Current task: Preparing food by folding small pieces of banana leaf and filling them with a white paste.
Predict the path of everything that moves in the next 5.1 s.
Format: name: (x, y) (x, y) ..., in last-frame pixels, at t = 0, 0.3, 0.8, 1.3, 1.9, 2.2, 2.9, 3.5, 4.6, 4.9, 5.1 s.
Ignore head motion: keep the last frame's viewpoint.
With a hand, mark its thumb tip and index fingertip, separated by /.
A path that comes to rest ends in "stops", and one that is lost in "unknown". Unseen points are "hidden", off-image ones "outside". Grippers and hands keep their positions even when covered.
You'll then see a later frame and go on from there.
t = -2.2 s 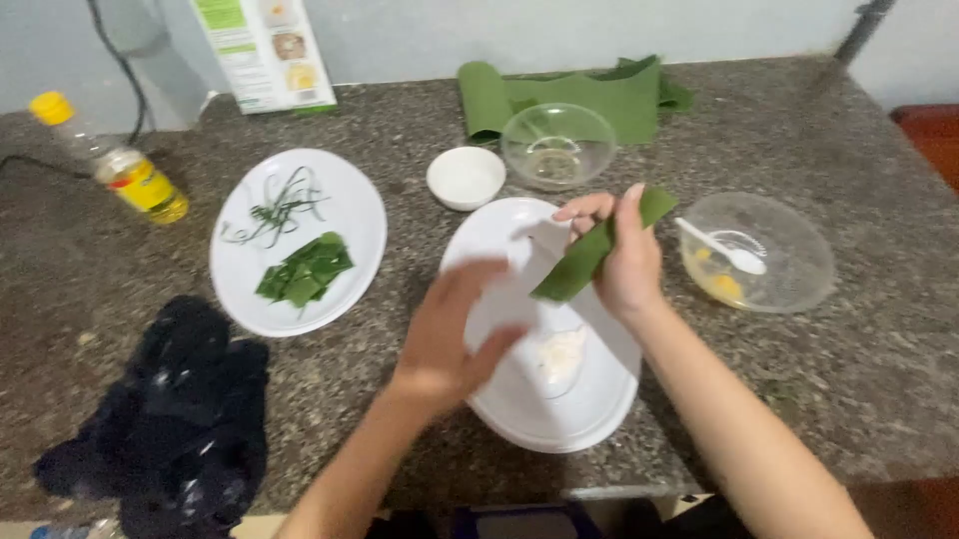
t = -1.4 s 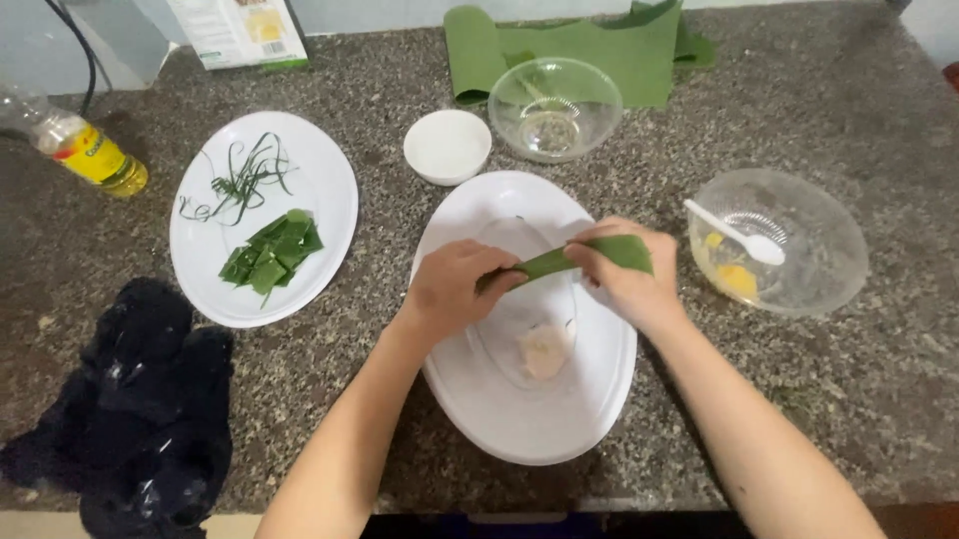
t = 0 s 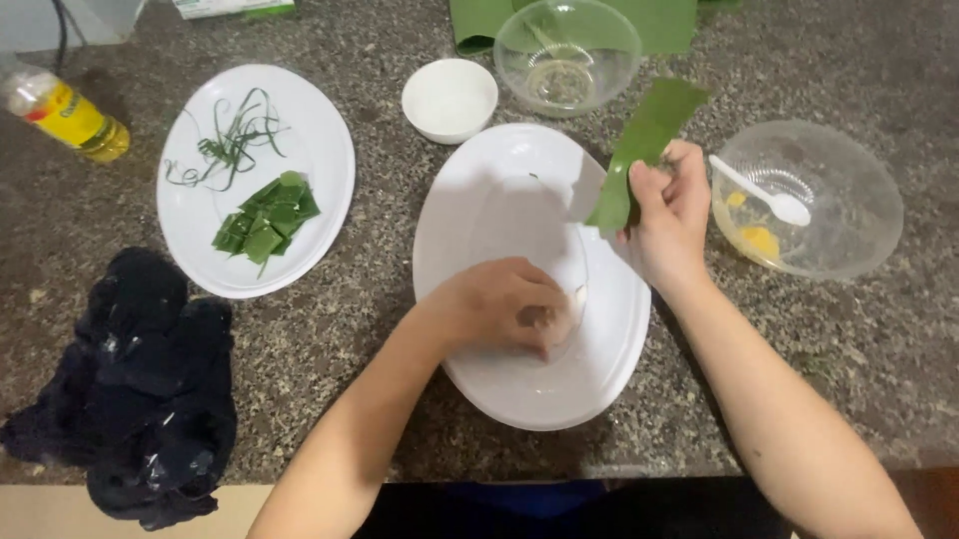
green banana leaf strip: (644, 147) (683, 104) (664, 117) (654, 126) (656, 78) (620, 113) (603, 123) (542, 188) (535, 212) (528, 219) (529, 226)
left hand: (554, 361)/(558, 317) (547, 342)/(550, 315) (547, 327)/(553, 308) (542, 321)/(546, 311) (542, 316)/(544, 307) (487, 236)/(489, 218) (421, 179)/(422, 164) (518, 218)/(520, 206) (524, 233)/(527, 224) (522, 239)/(513, 225) (526, 247)/(500, 218)
right hand: (643, 166)/(649, 153) (670, 148)/(679, 131) (659, 152)/(664, 140) (649, 159)/(645, 149) (638, 129)/(628, 130) (614, 157)/(608, 154) (596, 169)/(586, 159) (544, 212)/(526, 221) (534, 221)/(517, 241) (518, 227)/(511, 244) (514, 233)/(509, 246)

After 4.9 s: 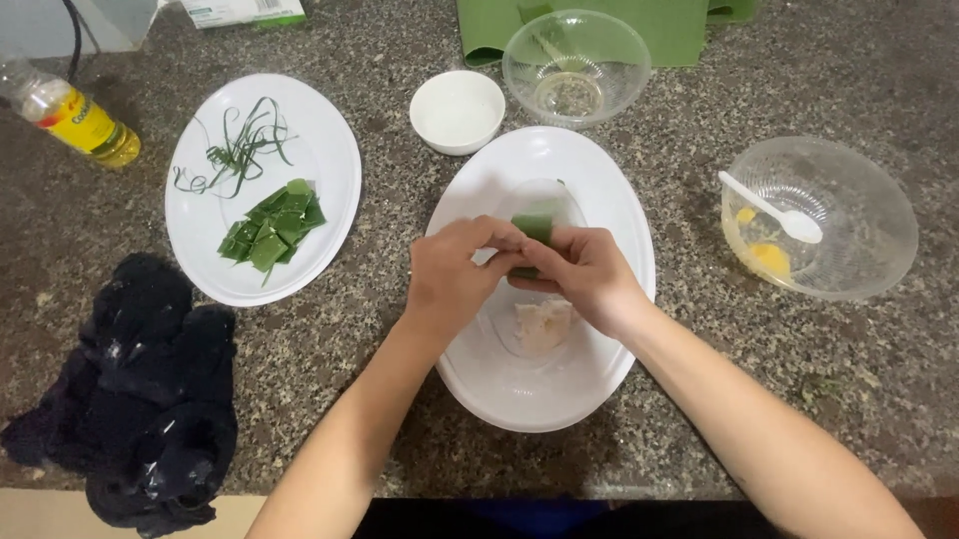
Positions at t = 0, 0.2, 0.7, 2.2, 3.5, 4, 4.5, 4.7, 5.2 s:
green banana leaf strip: (532, 232) (533, 239) (592, 185) (532, 256) (526, 259) (528, 262) (522, 240) (524, 245) (570, 197)
small dab of white paste: hidden hidden hidden (532, 249) (530, 249) (531, 256) (530, 254) (529, 255) (577, 201)
left hand: (526, 251)/(517, 238) (530, 259)/(504, 230) (517, 345)/(521, 305) (522, 256)/(515, 243) (534, 245)/(533, 202) (529, 249)/(533, 208) (509, 231)/(529, 200) (512, 240)/(524, 203) (468, 194)/(486, 218)
right hand: (521, 240)/(514, 257) (517, 246)/(512, 258) (584, 199)/(576, 198) (534, 237)/(525, 218) (525, 250)/(507, 225) (533, 246)/(519, 223) (533, 246)/(512, 219) (527, 258)/(513, 219) (576, 206)/(583, 164)

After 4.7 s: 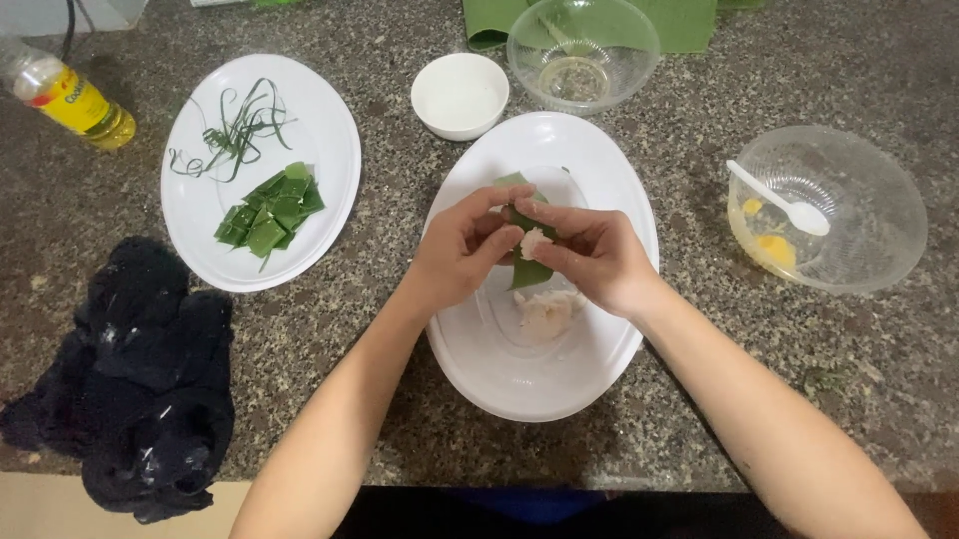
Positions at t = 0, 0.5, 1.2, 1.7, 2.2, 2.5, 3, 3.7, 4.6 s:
green banana leaf strip: (527, 232) (575, 184) (579, 187) (564, 193) (529, 247) (533, 252) (552, 220) (531, 247) (528, 243)
small dab of white paste: (532, 243) (582, 189) (588, 184) (566, 200) (535, 234) (539, 240) (554, 226) (534, 240) (534, 236)
left hand: (516, 227)/(529, 189) (471, 179)/(489, 204) (557, 324)/(572, 307) (544, 271)/(552, 263) (528, 230)/(511, 217) (523, 233)/(500, 228) (535, 325)/(542, 307) (532, 239)/(508, 204) (529, 231)/(513, 218)
right hand: (531, 245)/(517, 206) (581, 194)/(589, 151) (583, 189)/(595, 143) (562, 200)/(570, 161) (530, 242)/(528, 207) (538, 229)/(536, 209) (555, 214)/(551, 196) (539, 228)/(534, 204) (547, 238)/(541, 189)

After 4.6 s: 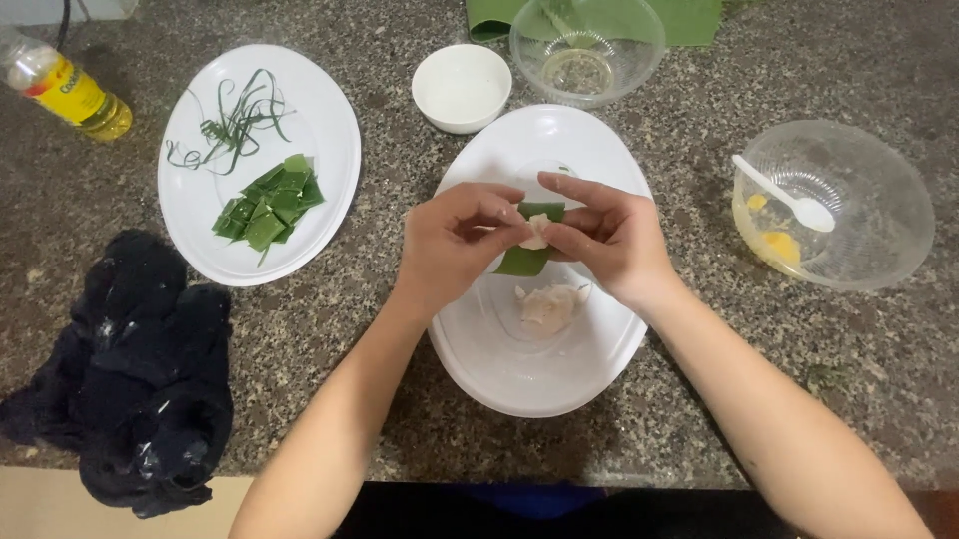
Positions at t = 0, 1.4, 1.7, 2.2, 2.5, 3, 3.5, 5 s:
green banana leaf strip: (529, 240) (542, 228) (537, 226) (569, 198) (576, 195) (555, 208) (536, 238) (548, 192)
small dab of white paste: (535, 232) (548, 216) (539, 235) (578, 185) (586, 183) (561, 200) (539, 224) (566, 204)
left hand: (530, 227)/(514, 214) (500, 197)/(494, 187) (531, 227)/(506, 206) (524, 243)/(512, 223) (512, 305)/(517, 293) (528, 261)/(520, 244) (520, 221)/(490, 216) (535, 277)/(532, 263)
right hand: (549, 234)/(543, 185) (564, 213)/(563, 168) (554, 229)/(549, 183) (601, 178)/(600, 145) (614, 164)/(599, 153) (567, 213)/(571, 172) (536, 238)/(532, 202) (568, 206)/(565, 178)

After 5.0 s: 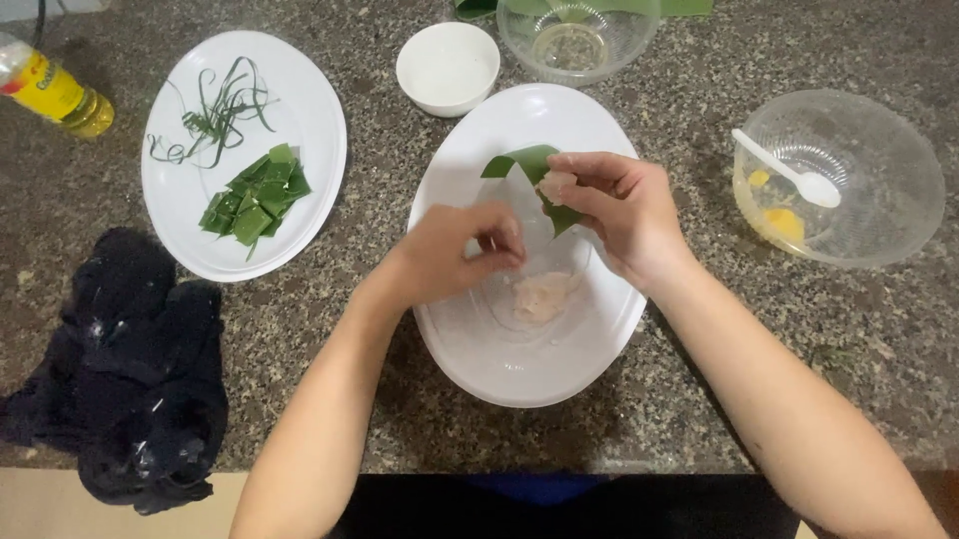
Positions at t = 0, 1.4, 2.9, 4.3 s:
green banana leaf strip: (536, 174) (537, 212) (532, 200) (528, 206)
small dab of white paste: (556, 186) (538, 209) (544, 212) (528, 221)
left hand: (526, 263)/(522, 249) (519, 215)/(483, 177) (515, 215)/(521, 216) (518, 218)/(495, 205)
right hand: (557, 188)/(555, 159) (548, 205)/(537, 170) (529, 214)/(525, 185) (528, 222)/(527, 183)

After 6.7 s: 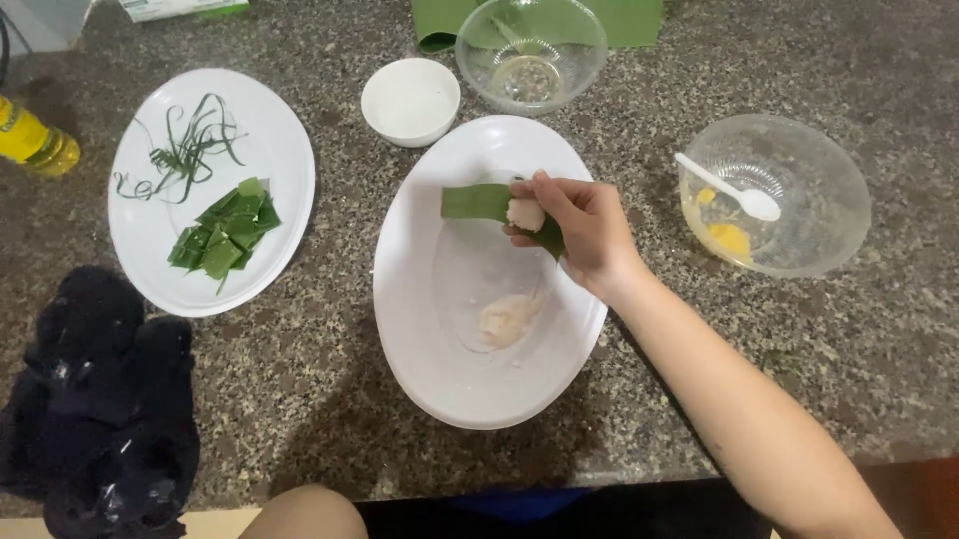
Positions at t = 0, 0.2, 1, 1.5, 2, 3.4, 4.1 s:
green banana leaf strip: (498, 205) (489, 209) (487, 213) (493, 203) (490, 205) (486, 237) (492, 219)
small dab of white paste: (524, 214) (521, 217) (522, 221) (523, 212) (515, 216) (487, 252) (485, 253)
right hand: (536, 174)/(512, 189) (534, 178)/(509, 193) (531, 176)/(510, 192) (535, 179)/(514, 187) (512, 211)/(511, 193) (492, 231)/(494, 234) (491, 236)/(495, 239)

